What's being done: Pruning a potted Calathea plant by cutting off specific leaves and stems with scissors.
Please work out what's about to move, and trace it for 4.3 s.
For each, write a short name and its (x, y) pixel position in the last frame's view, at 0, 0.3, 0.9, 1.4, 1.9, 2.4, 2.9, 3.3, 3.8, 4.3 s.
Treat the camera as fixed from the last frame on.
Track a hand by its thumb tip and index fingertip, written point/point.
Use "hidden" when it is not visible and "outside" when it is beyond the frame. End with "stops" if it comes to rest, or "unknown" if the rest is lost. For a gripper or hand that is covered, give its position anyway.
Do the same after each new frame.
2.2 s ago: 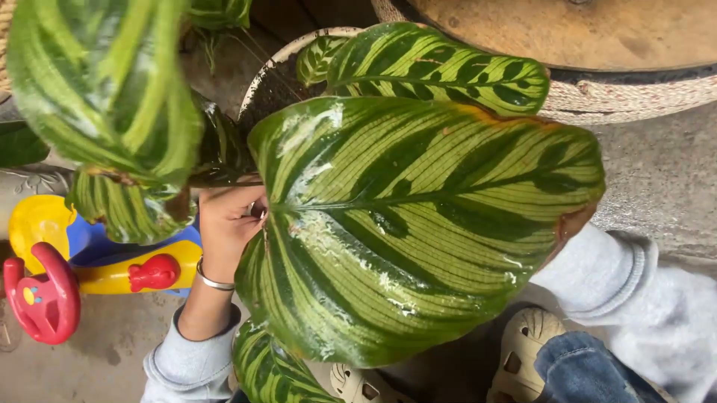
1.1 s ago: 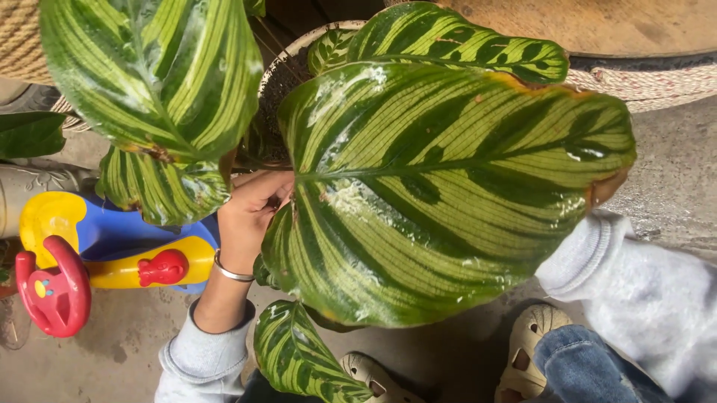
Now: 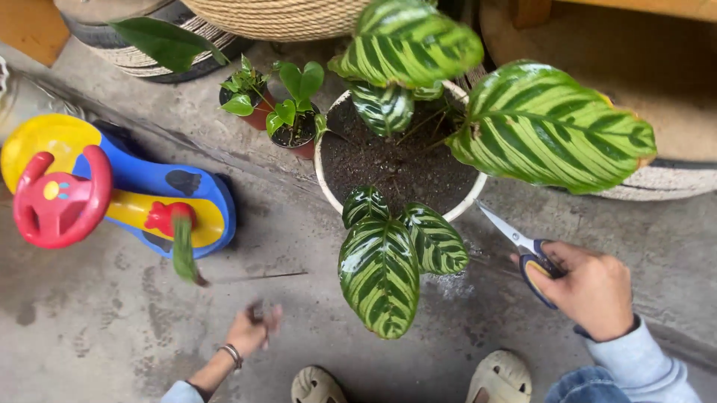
blue and yellow handled scissors: (527, 249) (535, 251) (531, 251) (543, 260) (465, 183) (420, 162) (404, 160) (392, 158) (465, 196) (560, 248)
striped Calathea leaf with purple underside: (185, 249) (168, 354) stops
glossy striped Calathea leaf: (409, 47) (409, 47) (409, 47) (335, 170) (365, 109) (383, 102) (387, 144) (395, 133) (89, 168) (281, 222)
left hand: (276, 310)/(265, 304) (295, 261)/(288, 268) (352, 114)/(344, 84) (323, 128)/(336, 125) (336, 132)/(326, 144) (328, 115)/(329, 124) (329, 124)/(339, 116) (330, 124)/(339, 118) (205, 143)/(210, 142) (267, 307)/(248, 304)
right hand: (520, 259)/(543, 254) (523, 260)/(543, 259) (518, 263)/(538, 262) (529, 260)/(540, 247) (483, 185)/(473, 176) (443, 180)/(449, 166) (465, 162)/(462, 150) (451, 174)/(440, 161) (487, 213)/(492, 212) (552, 260)/(581, 272)

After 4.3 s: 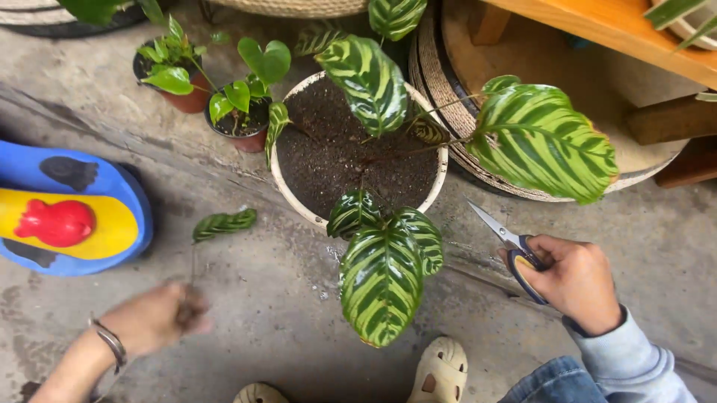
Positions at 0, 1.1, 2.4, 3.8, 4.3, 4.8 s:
blue and yellow handled scissors: (513, 244) (418, 196) (404, 194) hidden (471, 229) (479, 229)
large brown-edged Calathea leaf: (542, 141) (481, 110) (487, 108) outside (317, 353) (358, 373)
left hand: (209, 324)/(184, 323) (394, 138)/(390, 157) (368, 105)/(362, 126) outside (197, 299)/(181, 281) (417, 183)/(420, 165)
right hand: (507, 255)/(529, 265) (427, 216)/(441, 207) (408, 210)/(429, 205) unknown

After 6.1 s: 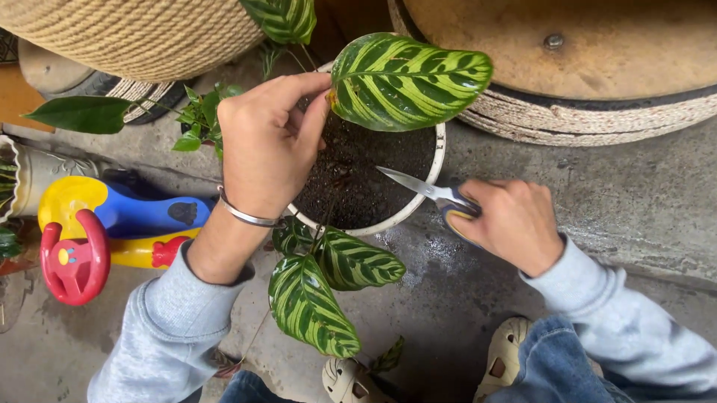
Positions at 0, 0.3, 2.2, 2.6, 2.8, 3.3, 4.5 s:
blue and yellow handled scissors: (437, 195) (396, 171) (500, 195) (499, 200) (482, 200) (467, 208) (464, 207)
oval striped Calathea leaf: (409, 81) (424, 90) hidden hidden hidden hidden hidden
left hand: (320, 94)/(331, 80) (334, 95)/(341, 90) unknown
right hand: (452, 209)/(467, 204) (400, 190)/(436, 181) (510, 205)/(522, 210) (510, 214)/(526, 222) (493, 217)/(506, 206) (479, 231)/(491, 219) (475, 230)/(490, 221)

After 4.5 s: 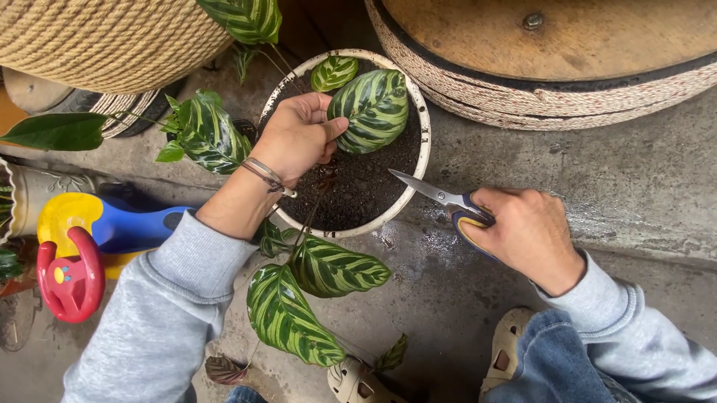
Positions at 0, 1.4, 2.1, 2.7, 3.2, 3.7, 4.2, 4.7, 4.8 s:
blue and yellow handled scissors: (451, 201) (436, 241) (478, 214) (443, 251) (446, 253) (459, 236) (456, 238) (434, 266) (431, 263)
left hand: (349, 122)/(349, 119) (268, 317)/(281, 309) (189, 226)/(202, 230) (208, 257)/(221, 224) (189, 261)/(245, 239) (242, 229)/(230, 253) (222, 219)/(232, 238) (221, 229)/(232, 236) (229, 228)/(236, 227)
right hand: (464, 224)/(479, 214) (421, 283)/(414, 240) (435, 256)/(442, 248) (410, 288)/(415, 275) (414, 287)/(422, 274) (429, 270)/(435, 267) (427, 272)/(433, 267) (409, 287)/(413, 267) (407, 286)/(409, 263)

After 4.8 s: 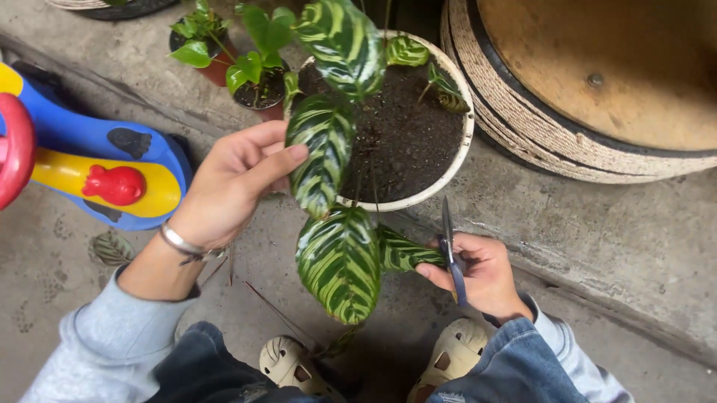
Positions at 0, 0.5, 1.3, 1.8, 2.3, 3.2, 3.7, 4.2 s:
blue and yellow handled scissors: (450, 253) (453, 250) (442, 253) (435, 251) (435, 251) (433, 250) (454, 245) (461, 245)
left hand: (306, 153)/(313, 155) (317, 157)/(327, 150) (300, 171)/(312, 135) (307, 179)/(317, 126) (312, 184)/(320, 124) (311, 210)/(316, 134) (355, 213)/(337, 134) (327, 196)/(319, 120)
right hand: (421, 270)/(427, 249) (426, 267)/(432, 248) (418, 277)/(444, 278) (416, 278)/(438, 276) (417, 278)/(429, 273) (410, 277)/(439, 279) (419, 272)/(435, 272) (426, 266)/(437, 270)

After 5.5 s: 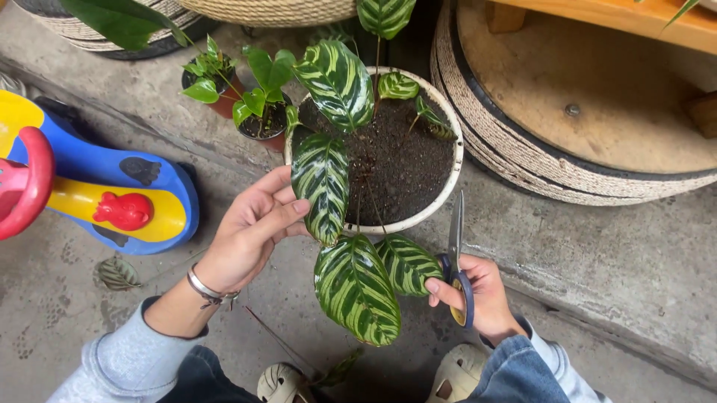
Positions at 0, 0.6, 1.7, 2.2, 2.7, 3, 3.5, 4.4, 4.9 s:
blue and yellow handled scissors: (455, 264) (454, 193) (477, 228) (472, 229) (468, 242) (472, 250) (483, 266) (417, 161) (393, 136)
small pale Calathea leaf: hidden hidden (336, 36) (318, 52) (293, 79) (295, 85) (291, 85) (311, 44) (319, 44)
left hand: (306, 208)/(317, 174) (295, 224)/(304, 195) (337, 79)/(343, 57) (334, 71)/(344, 65) (335, 110)/(328, 121) (338, 99)/(341, 103) (328, 101)/(336, 125) (319, 103)/(327, 95) (323, 93)/(330, 84)
right hand: (425, 284)/(436, 289) (439, 210)/(448, 210) (466, 243)/(473, 246) (461, 243)/(475, 250) (456, 256)/(461, 259) (464, 267)/(472, 272) (471, 260)/(470, 261) (421, 196)/(454, 187) (405, 154)/(423, 159)

